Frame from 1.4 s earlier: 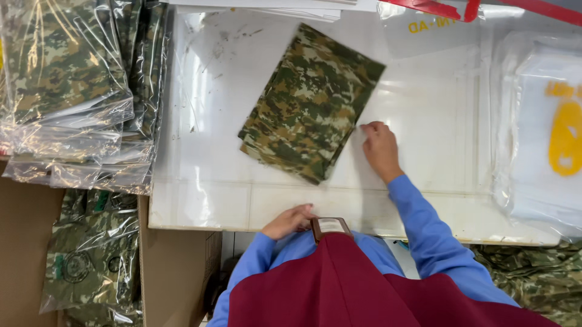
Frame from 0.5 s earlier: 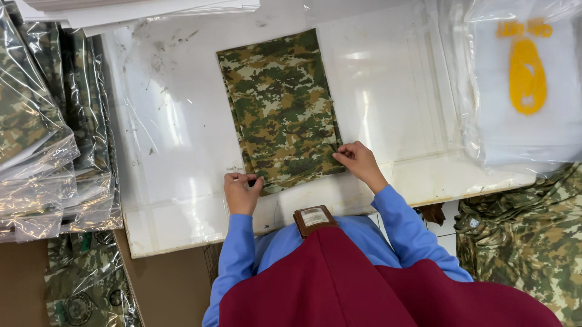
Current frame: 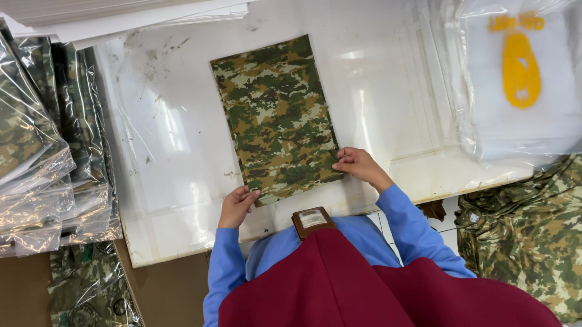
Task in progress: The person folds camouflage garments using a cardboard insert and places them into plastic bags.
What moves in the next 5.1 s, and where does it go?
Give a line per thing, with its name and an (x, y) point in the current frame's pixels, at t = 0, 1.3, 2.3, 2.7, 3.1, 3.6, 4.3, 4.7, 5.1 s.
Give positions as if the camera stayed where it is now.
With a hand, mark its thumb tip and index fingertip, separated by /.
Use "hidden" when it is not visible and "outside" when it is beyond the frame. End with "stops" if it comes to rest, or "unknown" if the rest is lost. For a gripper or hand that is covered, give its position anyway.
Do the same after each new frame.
clear plastic bag with yellow emblem: (519, 73) (544, 65) (308, 101) (287, 132) (273, 126) (294, 122) (272, 106) (238, 93) (237, 75)
clear plastic bag with yellow emblem: hidden hidden (419, 106) (419, 106) (503, 76) (510, 83) stops
left hand: (260, 197)/(256, 195) (250, 192)/(226, 178) (260, 162)/(269, 162) (249, 168)/(251, 190) (236, 173)/(240, 167) (292, 166)/(276, 180) (226, 179)/(235, 164) (203, 157)/(190, 137) (223, 148)/(216, 147)
right hand: (336, 172)/(339, 166) (477, 110)/(485, 114) (266, 154)/(264, 154) (324, 138)/(335, 115) (451, 123)/(457, 100) (286, 179)/(286, 175) (286, 166)/(273, 166) (313, 117)/(307, 100) (312, 118)/(315, 93)

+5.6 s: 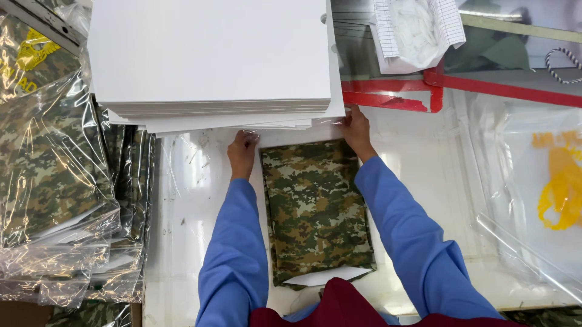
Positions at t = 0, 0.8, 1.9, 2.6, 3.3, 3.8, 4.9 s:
folded camouflage shirt: (316, 212) (326, 234) (320, 234) (322, 233) outside outside (44, 162)
clear plastic bag with yellow emblem: (296, 125) (258, 154) (304, 147) (321, 231) outside outside (37, 182)
left hand: (257, 140)/(252, 138) (276, 213)/(263, 191) (270, 199)/(269, 182) (279, 310)/(285, 286) outside outside (113, 204)/(87, 194)
right hand: (333, 124)/(342, 106) (360, 175)/(368, 162) (361, 178)/(355, 179) (384, 302)/(377, 295) outside/(506, 326) outside (248, 318)/(242, 315)

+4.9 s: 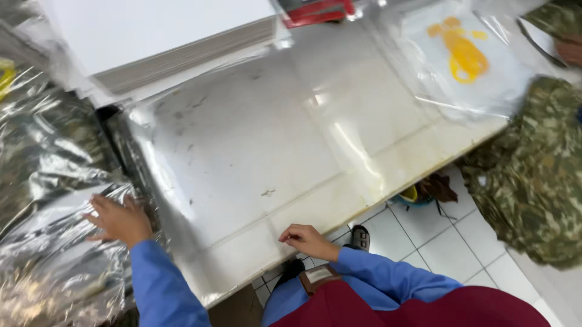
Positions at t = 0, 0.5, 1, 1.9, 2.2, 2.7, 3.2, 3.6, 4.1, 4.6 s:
folded camouflage shirt: (50, 163) hidden hidden hidden hidden (49, 188) stops
clear plastic bag with yellow emblem: (53, 177) hidden hidden hidden hidden (60, 200) stops
camouflage T-shirt: hidden outside outside outside outside (439, 180) (322, 166) (318, 161) (317, 153) (329, 143)
left hand: (123, 200)/(94, 201) (351, 205)/(328, 187) (369, 193)/(325, 181) outside outside (160, 142)/(154, 143) (199, 295)/(203, 288) (261, 227)/(240, 207) (297, 296)/(260, 246) (273, 199)/(242, 184)
right hand: (287, 245)/(280, 245) (413, 203)/(410, 200) (533, 136)/(539, 136) outside outside (475, 70)/(462, 67) (455, 145)/(436, 135) (368, 145)/(372, 128) (374, 146)/(377, 129) (382, 150)/(383, 133)

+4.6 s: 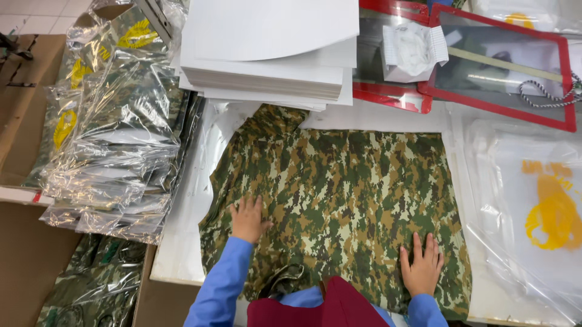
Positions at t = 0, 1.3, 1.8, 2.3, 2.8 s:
camouflage T-shirt: (336, 213) (336, 213) (343, 203) stops
white cardboard insert: (273, 27) (283, 108) (310, 196) (275, 207) (272, 209)
left hand: (275, 228)/(259, 198) (338, 171)/(342, 163) (222, 253)/(221, 240) (208, 248)/(207, 248) (209, 252)/(208, 257)
right hand: (404, 253)/(416, 237) (412, 247)/(405, 226) (357, 222)/(363, 212) (322, 216)/(331, 211) (317, 215)/(334, 203)

